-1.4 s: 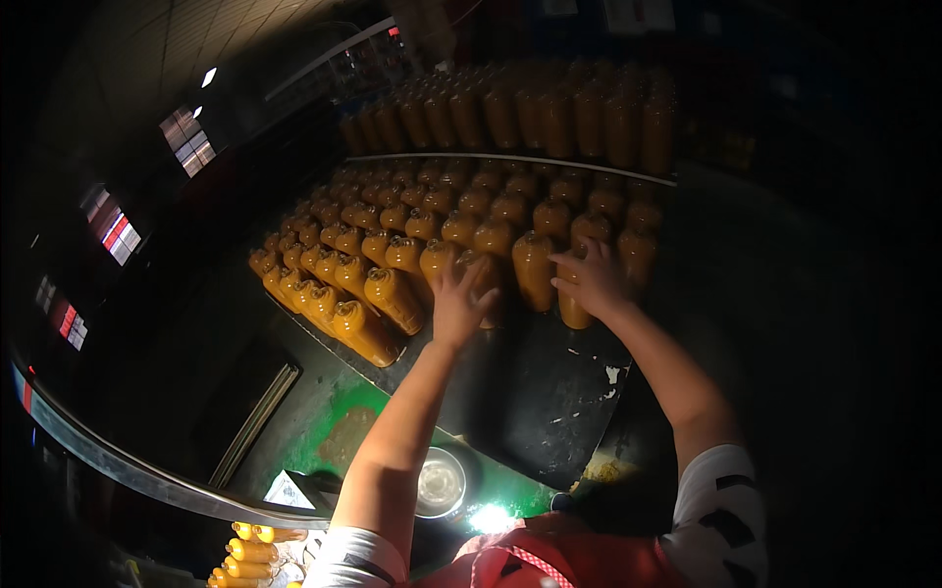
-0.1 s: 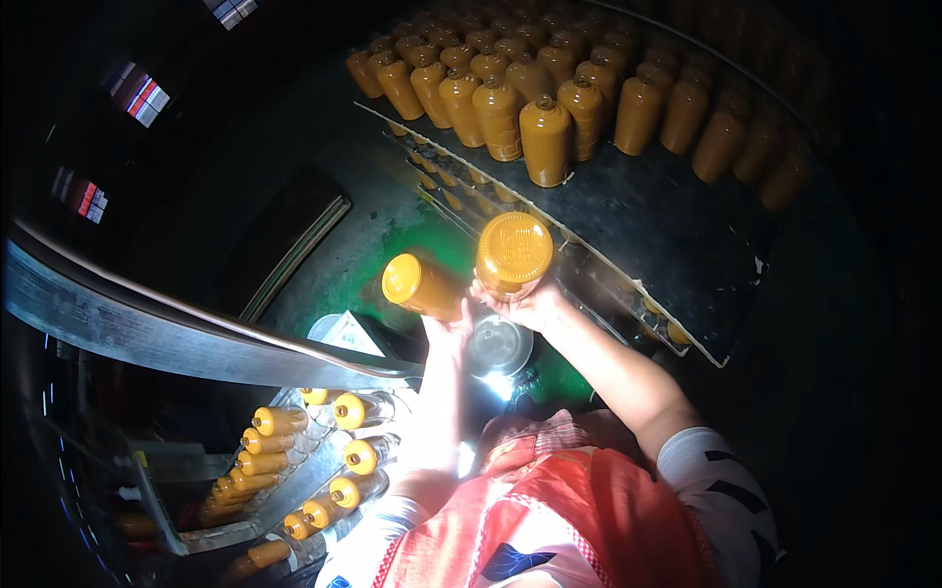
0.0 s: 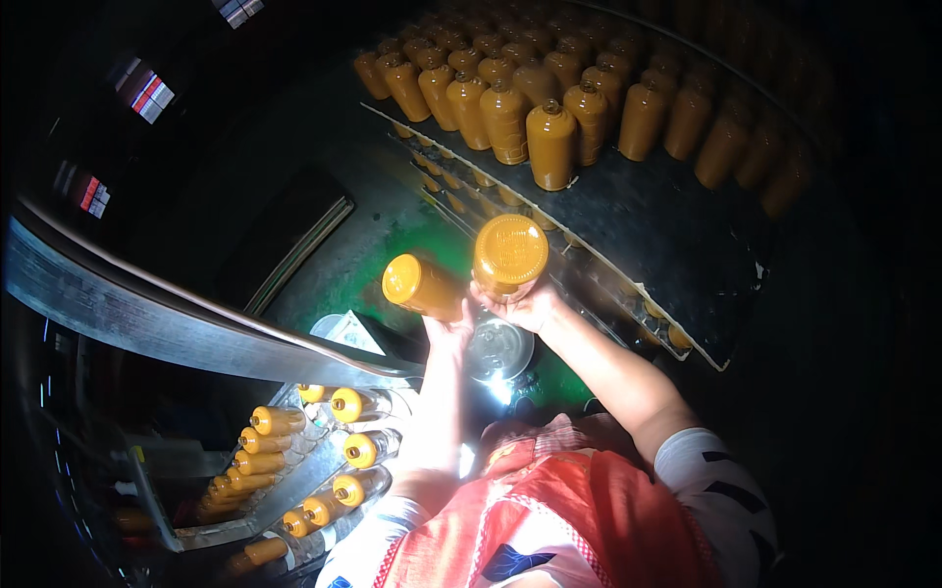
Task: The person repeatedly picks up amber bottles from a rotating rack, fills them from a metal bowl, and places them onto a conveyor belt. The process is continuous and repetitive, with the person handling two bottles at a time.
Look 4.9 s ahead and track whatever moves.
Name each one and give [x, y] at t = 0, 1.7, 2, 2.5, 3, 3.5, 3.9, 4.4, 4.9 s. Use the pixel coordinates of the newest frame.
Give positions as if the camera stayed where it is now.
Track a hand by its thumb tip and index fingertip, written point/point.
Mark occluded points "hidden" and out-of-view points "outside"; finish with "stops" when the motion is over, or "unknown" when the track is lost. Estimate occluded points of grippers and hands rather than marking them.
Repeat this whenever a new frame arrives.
amber bottle: [424, 287] [289, 576] [301, 541] [324, 546] hidden hidden hidden hidden hidden
amber bottle: [509, 257] [355, 508] [364, 505] [373, 490] hidden hidden hidden hidden hidden
amber bottle: [642, 121] [642, 121] [642, 121] [642, 121] [642, 121] [642, 106] [652, 171] [503, 300] [431, 315]
amber bottle: [721, 150] [721, 150] [721, 150] [721, 150] [721, 150] [718, 151] [734, 196] [595, 245] [522, 261]
left hand: [422, 294]/[446, 281] [297, 565]/[286, 562] [321, 526]/[306, 521] [370, 510]/[362, 502] [641, 179]/[640, 143] [662, 120]/[663, 93] [650, 174]/[640, 143] [480, 307]/[493, 291] [432, 317]/[461, 302]
right hand: [518, 240]/[483, 257] [349, 524]/[334, 518] [370, 523]/[350, 517] [611, 368]/[605, 350] [746, 241]/[754, 211] [710, 143]/[714, 120] [750, 192]/[763, 177] [638, 233]/[603, 244] [528, 261]/[487, 276]

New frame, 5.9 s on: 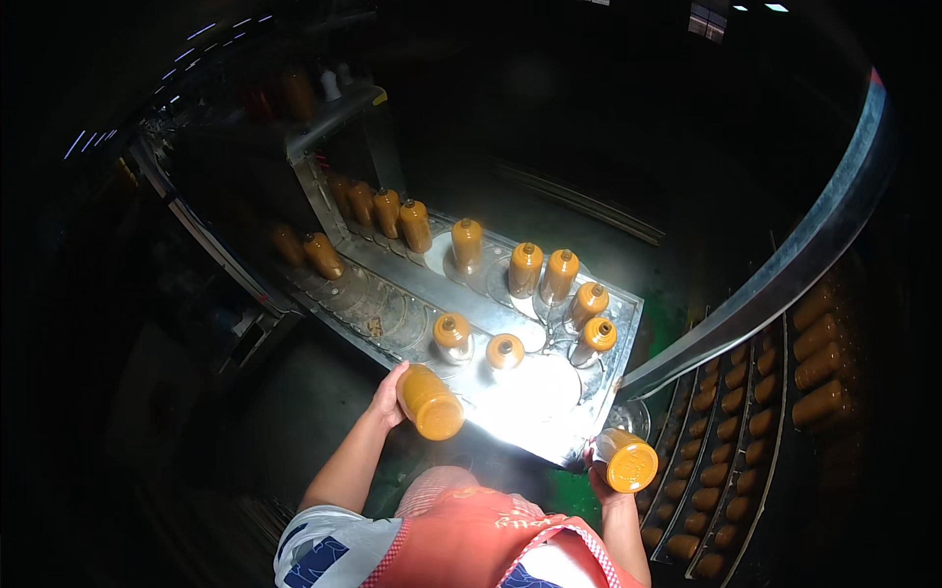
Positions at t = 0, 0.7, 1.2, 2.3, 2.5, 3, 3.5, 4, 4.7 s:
amber bottle: [428, 401] [387, 316] [518, 356] hidden hidden hidden hidden hidden hidden
amber bottle: [623, 460] [436, 340] [568, 380] hidden hidden hidden hidden hidden hidden
amber bottle: [821, 403] [821, 403] [821, 403] [810, 392] [779, 392] [698, 348] [661, 377] [459, 460] [401, 316]
amber bottle: hidden hidden hidden [807, 552] [801, 533] [748, 407] [728, 428] [610, 489] [457, 333]
left hand: [405, 361]/[426, 367] [394, 320]/[392, 310] [620, 418]/[628, 416] [807, 382]/[816, 362] [785, 359]/[777, 347] [693, 347]/[703, 362] [664, 368]/[679, 380] [429, 423]/[450, 425] [410, 324]/[410, 308]
right hand: [634, 441]/[614, 431] [425, 348]/[423, 329] [726, 433]/[729, 420] unknown

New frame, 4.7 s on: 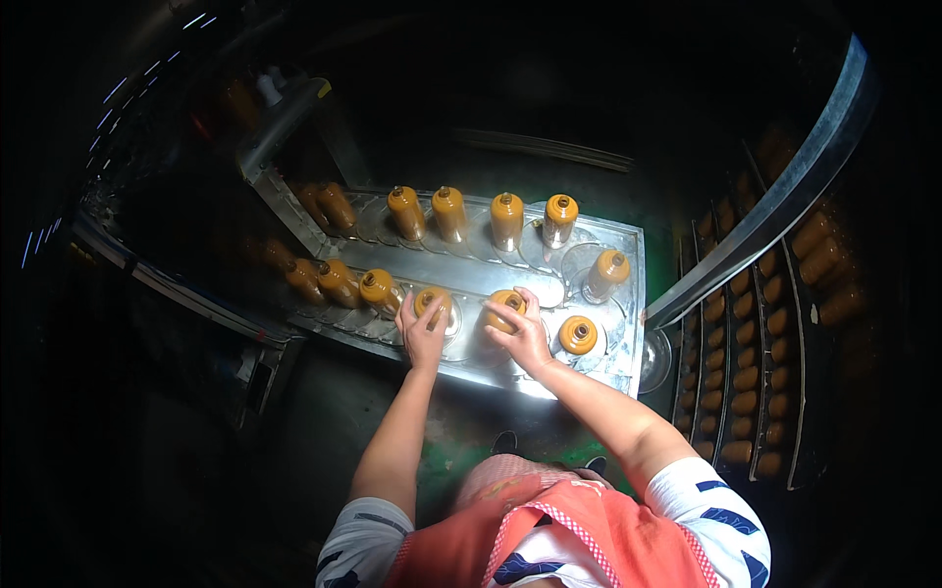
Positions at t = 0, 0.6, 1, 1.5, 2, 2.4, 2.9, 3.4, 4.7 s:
amber bottle: [433, 310] [511, 318] hidden hidden hidden hidden hidden hidden hidden
amber bottle: [505, 313] [551, 320] hidden hidden hidden hidden hidden hidden hidden
amber bottle: [825, 293] [825, 293] [825, 293] [828, 289] [756, 294] [700, 272] [698, 292] [549, 437] hidden
amber bottle: [849, 349] [849, 349] [849, 349] [851, 344] [810, 335] [765, 301] [767, 313] [704, 425] [383, 299]
left hand: [443, 316]/[440, 299] [602, 401]/[606, 398] [817, 322]/[822, 308] [842, 300]/[848, 284] [771, 268]/[771, 277] [709, 269]/[720, 284] [711, 293]/[724, 300] [534, 419]/[554, 416] [356, 397]/[348, 386]
right hand: [489, 331]/[490, 303] [734, 341]/[741, 326] [858, 350]/[869, 338] [855, 338]/[865, 328] [842, 343]/[832, 334] [784, 307]/[771, 293] [779, 312]/[764, 301] [718, 410]/[707, 407] [371, 315]/[362, 296]

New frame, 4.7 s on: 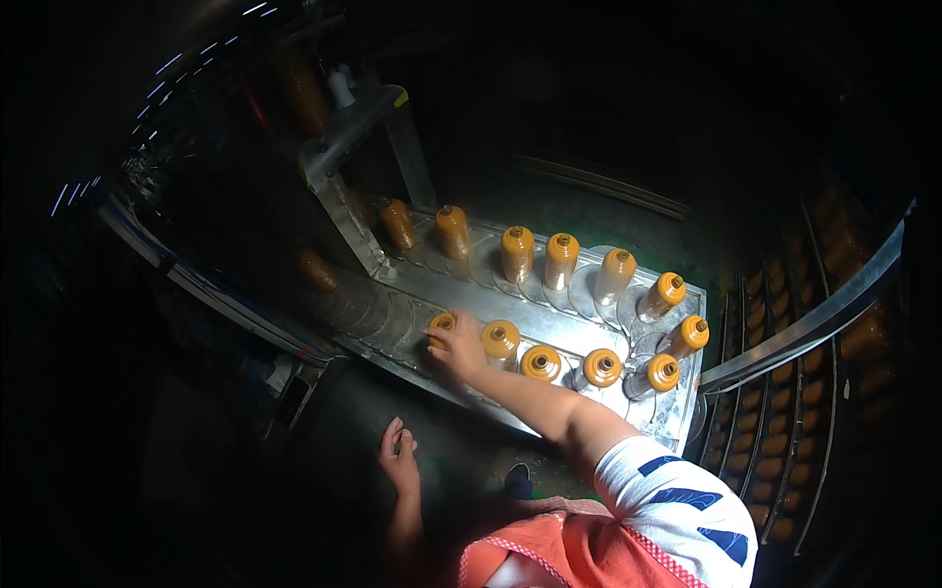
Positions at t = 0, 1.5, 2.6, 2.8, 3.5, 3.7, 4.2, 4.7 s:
amber bottle: hidden hidden [845, 385] [839, 381] [726, 337] [708, 325] [697, 332] [567, 423]
amber bottle: hidden hidden [863, 465] [863, 471] [822, 388] [816, 373] [806, 378] [737, 462]
left hand: [405, 432]/[397, 420] [748, 460]/[752, 448] [878, 396]/[886, 389] [874, 397]/[882, 390] [785, 349]/[786, 358] [771, 338]/[777, 351] [764, 345]/[773, 355] [617, 428]/[627, 426]
right hand: [432, 350]/[426, 330] [793, 514]/[795, 506] unknown

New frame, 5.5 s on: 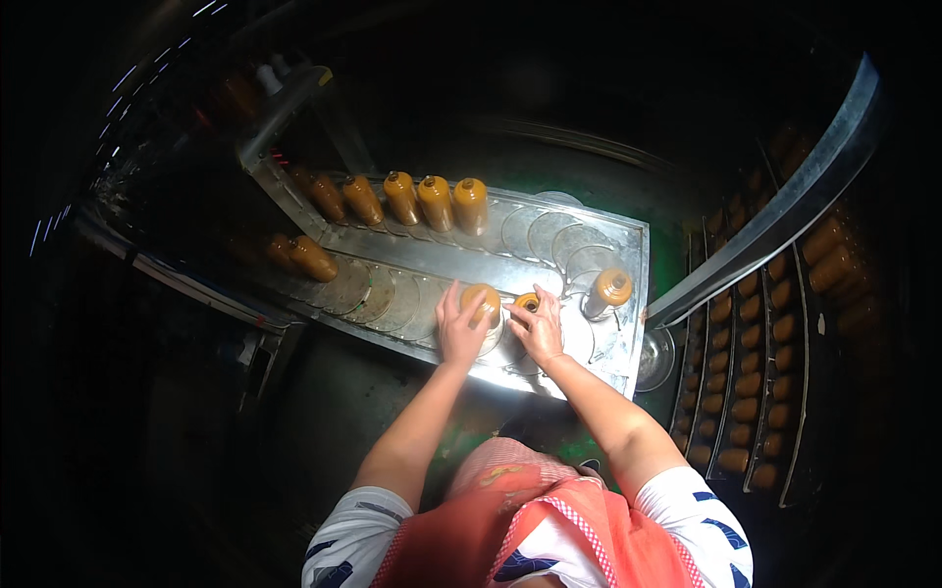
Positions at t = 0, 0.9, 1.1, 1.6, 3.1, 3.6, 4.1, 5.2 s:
amber bottle: [841, 290] [841, 290] [842, 295] [836, 303] [712, 296] [576, 397] [506, 318] [649, 349]
amber bottle: [862, 380] [862, 380] [863, 384] [864, 388] [773, 340] [713, 434] [601, 244] [678, 341]
left hand: [487, 317]/[486, 297] [848, 294]/[856, 281] [856, 298]/[863, 285] [846, 303]/[851, 287] [712, 292]/[726, 300] [549, 366]/[556, 359] [526, 335]/[527, 316] [738, 363]/[744, 358]
right hand: [513, 327]/[511, 309] [871, 376]/[882, 367] [868, 368]/[876, 362] [869, 383]/[880, 378] [776, 328]/[767, 315] [726, 413]/[714, 407] [638, 231]/[642, 213] [822, 381]/[825, 371]

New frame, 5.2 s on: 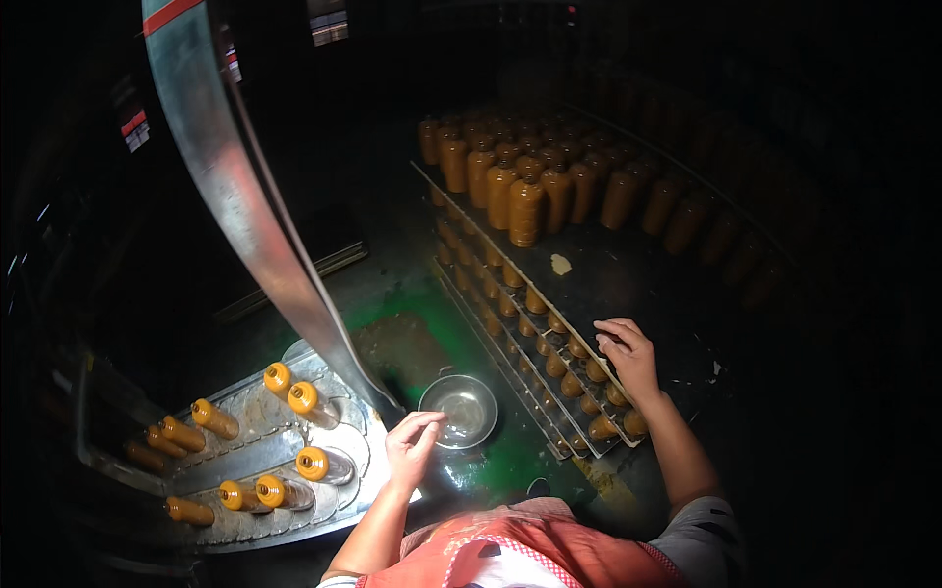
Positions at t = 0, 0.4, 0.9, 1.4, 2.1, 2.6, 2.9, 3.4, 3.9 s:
amber bottle: [659, 206] [659, 206] [676, 221] [659, 247] [440, 313] [404, 315] [428, 398] [286, 496] [274, 478]
amber bottle: [761, 286] [761, 286] [749, 287] [753, 293] [536, 290] [484, 301] [530, 346] [404, 459] [292, 457]
left hand: [439, 427]/[444, 417] [650, 251]/[656, 236] [695, 224]/[701, 208] [669, 234]/[667, 214] [441, 316]/[462, 317] [407, 317]/[435, 312] [411, 386]/[436, 381] [265, 490]/[252, 479] [276, 480]/[266, 466]
right hand: [601, 342]/[596, 328] [753, 308]/[763, 291] [750, 273]/[758, 259] [766, 288]/[776, 279] [556, 284]/[526, 291] [497, 298]/[464, 303] [526, 336]/[497, 341] [418, 423]/[406, 414] [293, 474]/[278, 461]

